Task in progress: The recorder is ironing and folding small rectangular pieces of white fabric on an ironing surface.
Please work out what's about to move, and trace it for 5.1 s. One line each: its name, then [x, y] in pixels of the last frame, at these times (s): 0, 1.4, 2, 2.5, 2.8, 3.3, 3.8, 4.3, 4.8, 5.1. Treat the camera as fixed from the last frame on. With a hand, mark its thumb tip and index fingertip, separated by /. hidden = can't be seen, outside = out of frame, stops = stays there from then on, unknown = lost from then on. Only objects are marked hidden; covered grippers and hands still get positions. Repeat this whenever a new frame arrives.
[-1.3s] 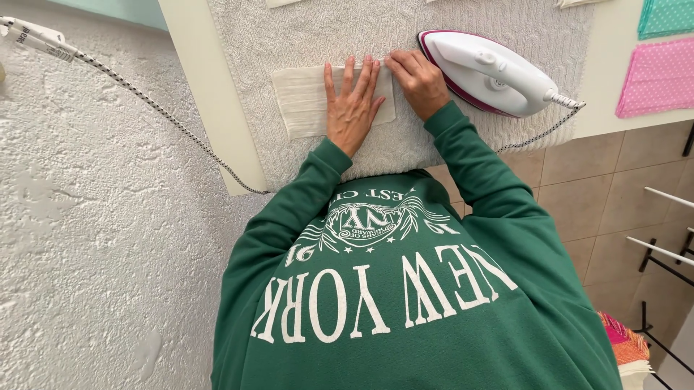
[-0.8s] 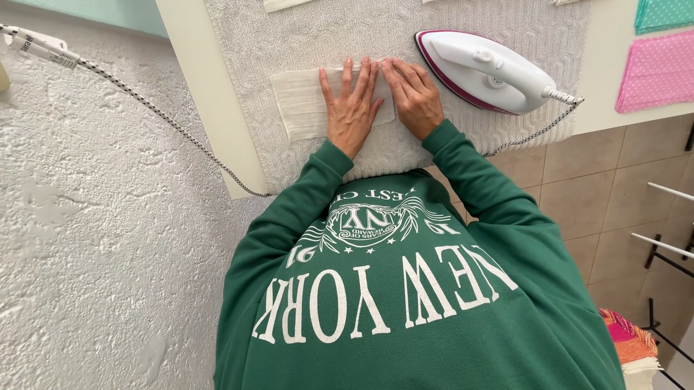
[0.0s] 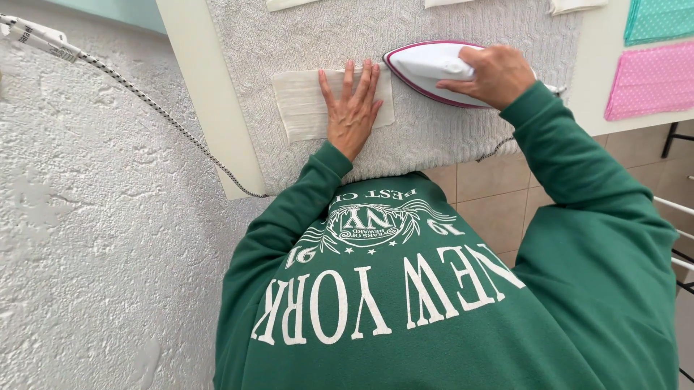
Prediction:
white and magenta iron: [455, 75] [424, 47] [466, 47] [422, 63] [409, 55] [403, 56] [389, 56] [365, 61] [347, 62] [345, 62]
left hand: [382, 100]/[375, 66] [325, 77]/[336, 60] [324, 79]/[344, 59] [316, 80]/[328, 62] [296, 82]/[296, 71] [278, 83]/[280, 74] [277, 86]/[282, 72] [274, 85]/[279, 70] [263, 90]/[258, 69] [265, 99]/[263, 71]
right hand: [442, 81]/[471, 62] [411, 65]/[433, 39] [448, 58]/[476, 34] [407, 72]/[433, 51] [397, 71]/[420, 48] [390, 74]/[410, 49] [376, 71]/[399, 47] [351, 76]/[371, 49] [333, 76]/[350, 51] [331, 77]/[351, 53]

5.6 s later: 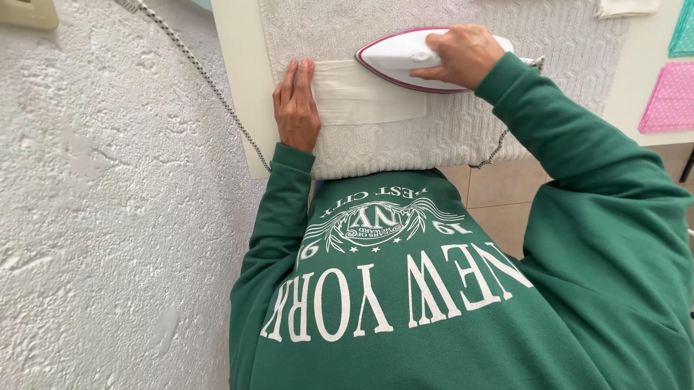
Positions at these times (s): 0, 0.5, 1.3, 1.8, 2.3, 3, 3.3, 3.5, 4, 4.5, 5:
white and magenta iron: [433, 60] [469, 64] [418, 63] [383, 60] [365, 60] [376, 59] [409, 67] [434, 71] [486, 73] [429, 73] [382, 69]
small white fabric rectangle: [368, 92] [367, 91] [364, 94] [361, 97] [366, 96] [366, 96] [363, 98] [364, 100] [365, 96] [364, 101] [362, 105]
left hand: [306, 91]/[306, 61] [313, 67]/[312, 60] [308, 65]/[303, 58] [303, 64]/[295, 56] [276, 76]/[273, 52] [286, 69]/[285, 57] [307, 74]/[298, 68] [307, 74]/[300, 69] [308, 76]/[304, 73] [304, 74]/[296, 63] [278, 76]/[269, 58]
right hand: [415, 68]/[441, 49] [454, 69]/[484, 52] [398, 74]/[424, 52] [365, 75]/[389, 51] [346, 72]/[369, 51] [355, 74]/[378, 53] [388, 77]/[413, 57] [413, 78]/[440, 60] [468, 74]/[498, 58] [408, 82]/[434, 64] [359, 82]/[381, 62]

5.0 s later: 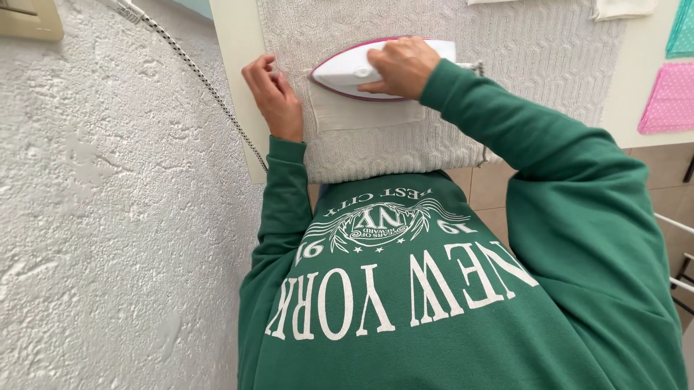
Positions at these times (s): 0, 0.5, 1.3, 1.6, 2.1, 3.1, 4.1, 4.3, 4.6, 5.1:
white and magenta iron: [385, 68] [371, 75] [526, 103] [534, 107] stops
small white fabric rectangle: [367, 102] [367, 102] [364, 101] [363, 104] [395, 115] [379, 81] [382, 102] stops
left hand: [284, 77]/[275, 58] [286, 78]/[287, 63] [399, 74]/[396, 64] [399, 77]/[397, 73] [428, 100]/[427, 90] [333, 106]/[322, 93] [332, 81]/[330, 77] [328, 84]/[330, 77] [324, 85]/[331, 76] [323, 86]/[331, 79]
right hand: [362, 82]/[383, 62] [350, 82]/[372, 64] [517, 94]/[546, 82] [522, 97]/[552, 85] [475, 113]/[459, 96] [425, 111]/[436, 87] [435, 68]/[438, 65] stops

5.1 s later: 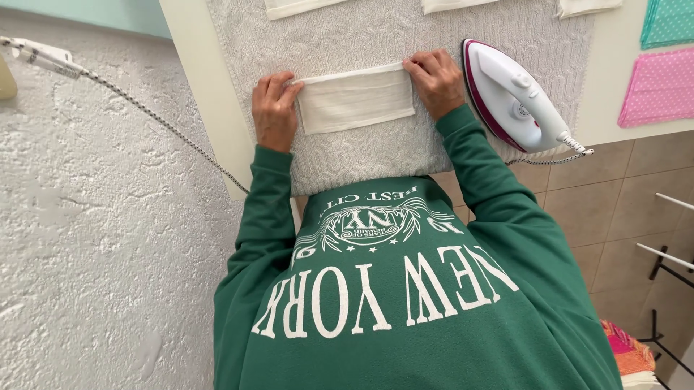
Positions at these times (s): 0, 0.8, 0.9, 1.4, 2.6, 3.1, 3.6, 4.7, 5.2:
white and magenta iron: [513, 96] [513, 96] [513, 96] [502, 90] [479, 66] [468, 66] [439, 61] [406, 56] [382, 57]
left hand: [295, 91]/[301, 83] [402, 103]/[396, 62] [403, 103]/[396, 63] [405, 101]/[396, 61] [363, 84]/[372, 59] [371, 88]/[378, 57] [333, 78]/[339, 65] [297, 84]/[299, 75] [295, 83]/[298, 74]
right hand: [411, 63]/[406, 61] [421, 76]/[406, 60] [438, 81]/[427, 56] [496, 87]/[519, 86] [462, 77]/[494, 57] [452, 77]/[482, 52] [420, 77]/[452, 56] [386, 73]/[414, 47] [363, 76]/[387, 47]

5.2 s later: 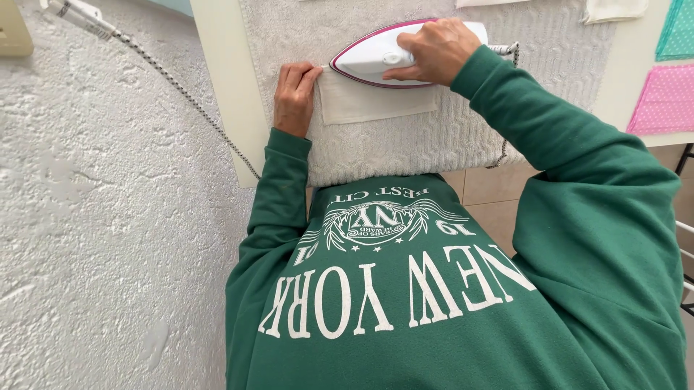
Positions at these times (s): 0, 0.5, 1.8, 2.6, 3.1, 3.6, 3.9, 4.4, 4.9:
white and magenta iron: [406, 53] [390, 51] [430, 54] [493, 61] [446, 65] [394, 61] [380, 62] [383, 61] [444, 75]
left hand: [317, 74]/[320, 65] [296, 75]/[297, 65] [315, 87]/[317, 62] [314, 87]/[317, 64] [315, 90]/[318, 67] [301, 82]/[292, 60] [290, 81]/[271, 57] [293, 79]/[295, 61] [318, 81]/[312, 69]
right hand: [387, 71]/[414, 44] [366, 71]/[390, 43] [409, 68]/[442, 44] [478, 64]/[513, 44] [430, 78]/[461, 54] [370, 77]/[398, 54] [354, 81]/[379, 55] [358, 78]/[385, 55] [421, 81]/[457, 69]

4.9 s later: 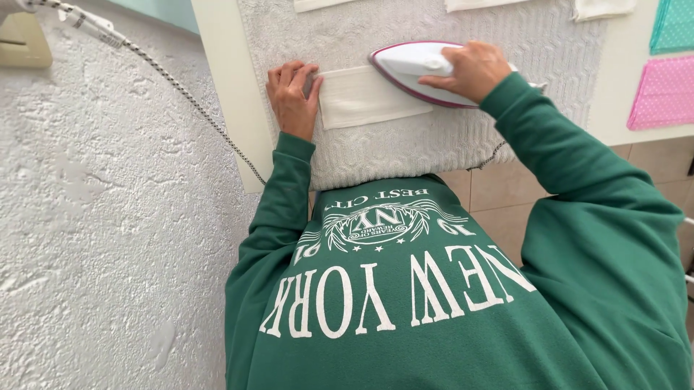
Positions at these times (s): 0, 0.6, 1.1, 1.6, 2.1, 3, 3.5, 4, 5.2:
white and magenta iron: [445, 74] [516, 75] stops
small white fabric rectangle: [374, 94] [370, 93] [377, 91] outside outside outside stops
small white fabric rectangle: [604, 9] [604, 9] [604, 9] [604, 9] [604, 9] outside outside outside [349, 85]
left hand: [320, 79]/[315, 67] [314, 80]/[312, 75] [337, 90]/[330, 77] outside outside outside outside [587, 14]/outside [294, 78]/[288, 53]
right hand: [422, 76]/[457, 63] [488, 52]/[534, 9] [401, 80]/[394, 63] [491, 10]/outside outside outside outside outside [405, 60]/[404, 37]

